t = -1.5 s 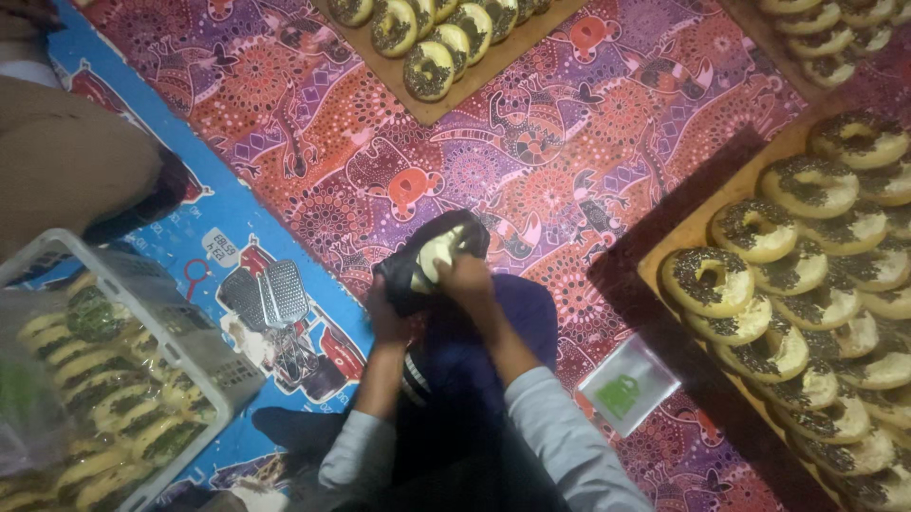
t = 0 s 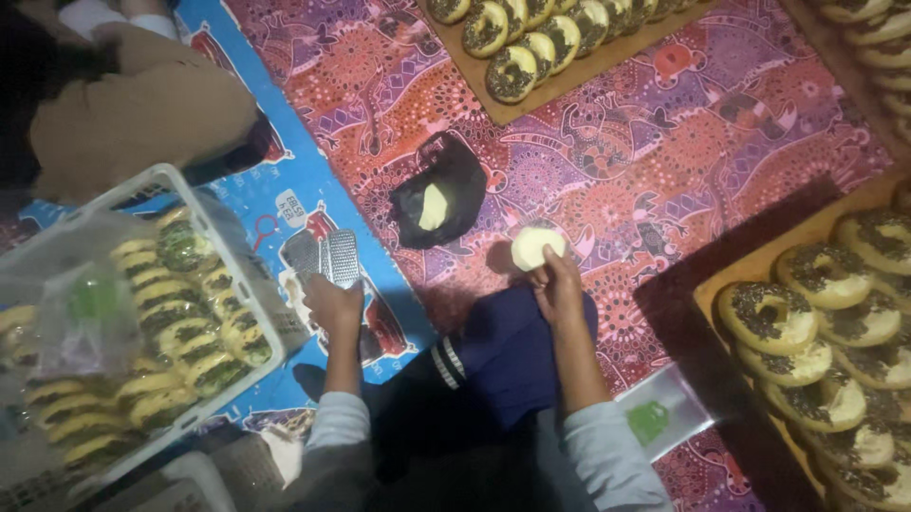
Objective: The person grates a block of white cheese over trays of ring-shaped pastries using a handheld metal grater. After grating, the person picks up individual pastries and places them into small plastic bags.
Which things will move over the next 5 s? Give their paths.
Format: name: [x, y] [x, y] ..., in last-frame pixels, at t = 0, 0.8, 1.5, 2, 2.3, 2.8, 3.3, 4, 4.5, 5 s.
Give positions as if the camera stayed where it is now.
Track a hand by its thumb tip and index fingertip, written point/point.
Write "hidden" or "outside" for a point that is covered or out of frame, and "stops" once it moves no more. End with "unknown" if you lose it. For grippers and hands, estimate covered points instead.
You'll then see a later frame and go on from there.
white cheese block: [537, 247] [617, 347] [663, 404] [660, 398] [655, 410] [711, 487] [771, 444] [900, 387] [856, 359] [773, 314]
metal hand grater: [339, 262] [450, 238] [588, 288] [445, 270] [476, 280] [639, 349] [674, 367] [791, 346] [778, 340] [670, 275]
left hand: [356, 275]/[318, 272] [439, 292]/[454, 298] [564, 327]/[555, 329] [442, 309]/[445, 318] [465, 325]/[470, 332] [621, 394]/[613, 405] [667, 435]/[669, 434] [768, 384]/[759, 389] [757, 387]/[762, 388] [649, 328]/[656, 317]
right hand: [547, 247]/[540, 238] [625, 357]/[614, 348] [669, 418]/[661, 398] [668, 408]/[659, 392] [660, 415]/[650, 399] [731, 497]/[721, 463] [771, 440]/[784, 434] outside [866, 354]/[900, 350] [789, 311]/[800, 281]

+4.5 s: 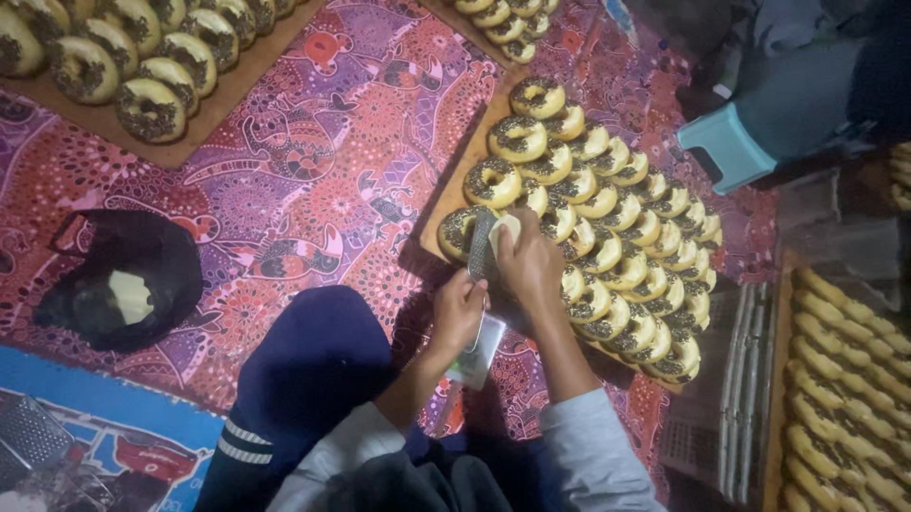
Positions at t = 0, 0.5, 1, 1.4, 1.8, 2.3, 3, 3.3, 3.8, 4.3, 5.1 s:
white cheese block: [505, 232] [444, 237] [373, 273] [392, 297] [391, 313] [402, 319] [523, 332] [554, 335] [562, 332] [547, 266] [517, 210]
metal hand grater: [480, 245] [394, 244] [364, 261] [186, 339] [88, 406] stops
metal hand grater: [26, 504] [26, 504] [26, 504] [26, 504] [26, 504] outside [464, 289] [516, 303] [546, 296] [502, 262] [498, 220]
left hand: [483, 285]/[487, 284] [393, 300]/[393, 288] [361, 321]/[364, 313] [213, 395]/[218, 390] [53, 496]/outside outside [418, 325]/[419, 337] [444, 329]/[452, 315] [465, 329]/[485, 304] [479, 303]/[485, 310] [502, 258]/[505, 265]
right hand: [506, 226]/[520, 211] [447, 230]/[442, 206] [380, 287]/[386, 249] [400, 304]/[388, 283] [398, 319]/[387, 297] [409, 325]/[396, 299] [541, 331]/[520, 322] [571, 335]/[555, 323] [578, 331]/[563, 317] [552, 261]/[555, 247] [520, 199]/[529, 196]

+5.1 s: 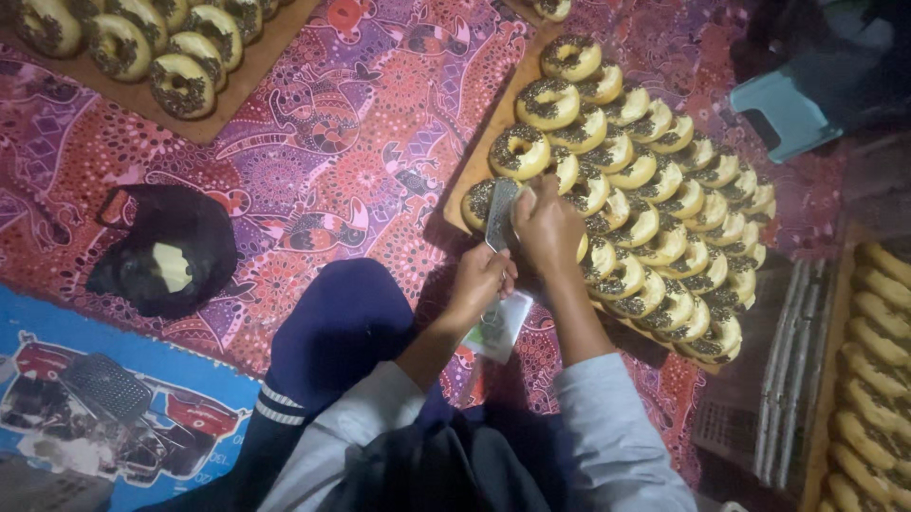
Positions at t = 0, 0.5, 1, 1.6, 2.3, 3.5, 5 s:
white cheese block: [524, 203] [535, 197] [547, 191] [546, 215] [577, 222] [618, 245] hidden
metal hand grater: [501, 215] [499, 245] [490, 254] [524, 229] [520, 303] [567, 312] [624, 286]
left hand: [506, 255]/[509, 263] [502, 283]/[504, 297] [481, 293]/[491, 295] [527, 269]/[527, 281] [503, 341]/[509, 350] [545, 345]/[549, 356] [613, 318]/[612, 333]
right hand: [528, 192]/[538, 187] [527, 187]/[541, 185] [559, 176]/[562, 172] [553, 209]/[565, 204] [597, 203]/[597, 200] [637, 231]/[635, 231] [647, 264]/[655, 266]

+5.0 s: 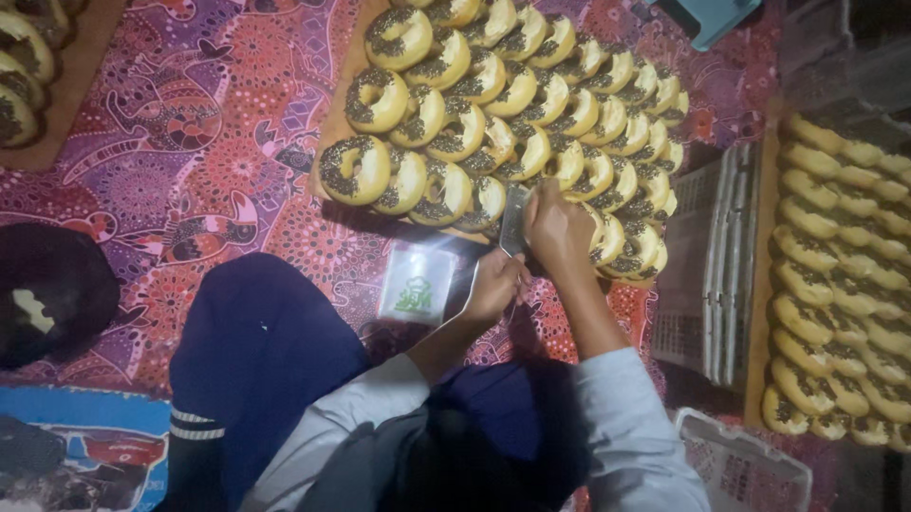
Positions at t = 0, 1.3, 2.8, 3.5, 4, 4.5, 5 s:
white cheese block: hidden hidden [597, 222] [615, 224] [632, 225] [654, 229] [639, 227]
metal hand grater: [515, 220] [537, 238] [550, 311] [594, 242] [586, 291] [626, 241] [620, 273]
left hand: [522, 254]/[524, 270] [541, 276]/[544, 296] [544, 346]/[544, 368] [597, 278]/[599, 297] [575, 328]/[576, 335] [630, 273]/[631, 286] [624, 309]/[611, 316]
right hand: [533, 191]/[544, 191] [555, 200]/[564, 198] [607, 204]/[609, 203] [618, 213]/[629, 209] [644, 207]/[642, 206] [658, 224]/[667, 216] [645, 221]/[650, 217]

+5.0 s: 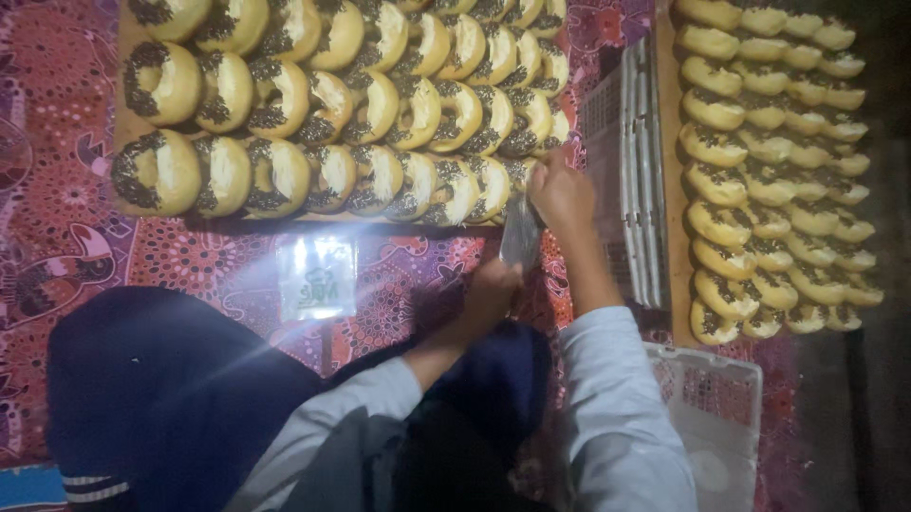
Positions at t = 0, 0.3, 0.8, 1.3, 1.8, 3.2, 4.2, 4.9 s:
white cheese block: [535, 176] [569, 183] [557, 193] [544, 181] [567, 183] [553, 179] [329, 214] [162, 289]
metal hand grater: [520, 232] [537, 255] [537, 205] [527, 233] [441, 206] [530, 230] outside outside
left hand: [525, 271]/[517, 278] [529, 293]/[528, 309] [549, 235]/[550, 250] [532, 270]/[537, 267] [449, 252]/[456, 259] [536, 272]/[537, 268] outside outside
right hand: [540, 169]/[547, 163] [584, 163]/[577, 167] [563, 179]/[572, 178] [558, 169]/[563, 166] [584, 174]/[572, 172] [556, 173]/[561, 169] [289, 192]/[267, 202] [150, 260]/[121, 266]

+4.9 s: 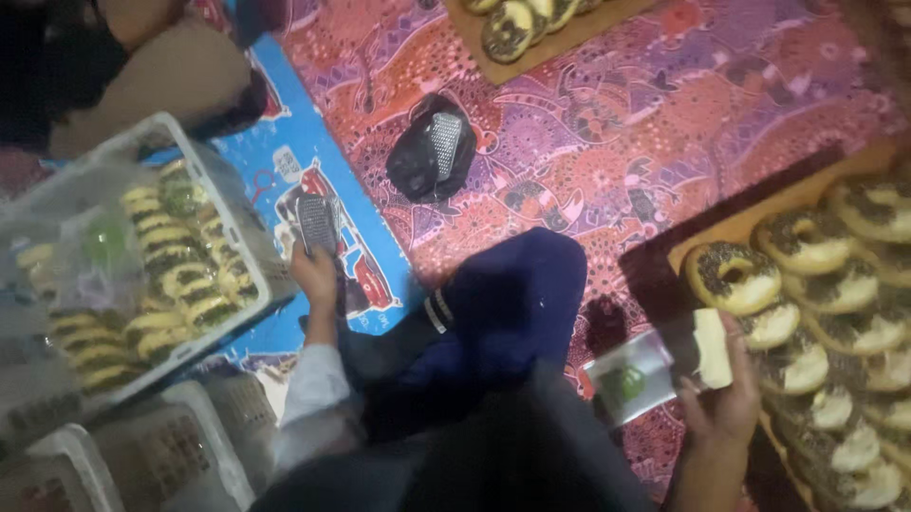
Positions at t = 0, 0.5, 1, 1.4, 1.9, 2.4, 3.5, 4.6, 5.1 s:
white cheese block: [710, 347] [759, 460] [886, 401] outside [880, 286] [905, 284] outside outside outside
metal hand grater: [316, 225] [640, 267] [821, 328] [857, 289] [853, 281] [828, 298] [859, 356] [899, 399] outside
left hand: [318, 244]/[313, 244] [604, 266]/[632, 276] [777, 346]/[791, 321] [815, 311]/[827, 304] [833, 306]/[833, 298] [794, 315]/[806, 310] [824, 370]/[831, 361] [862, 408]/[863, 400] [906, 418]/[893, 414]
right hand: [744, 340]/[715, 314] [792, 462]/[773, 426] outside outside [910, 275]/outside outside outside outside outside

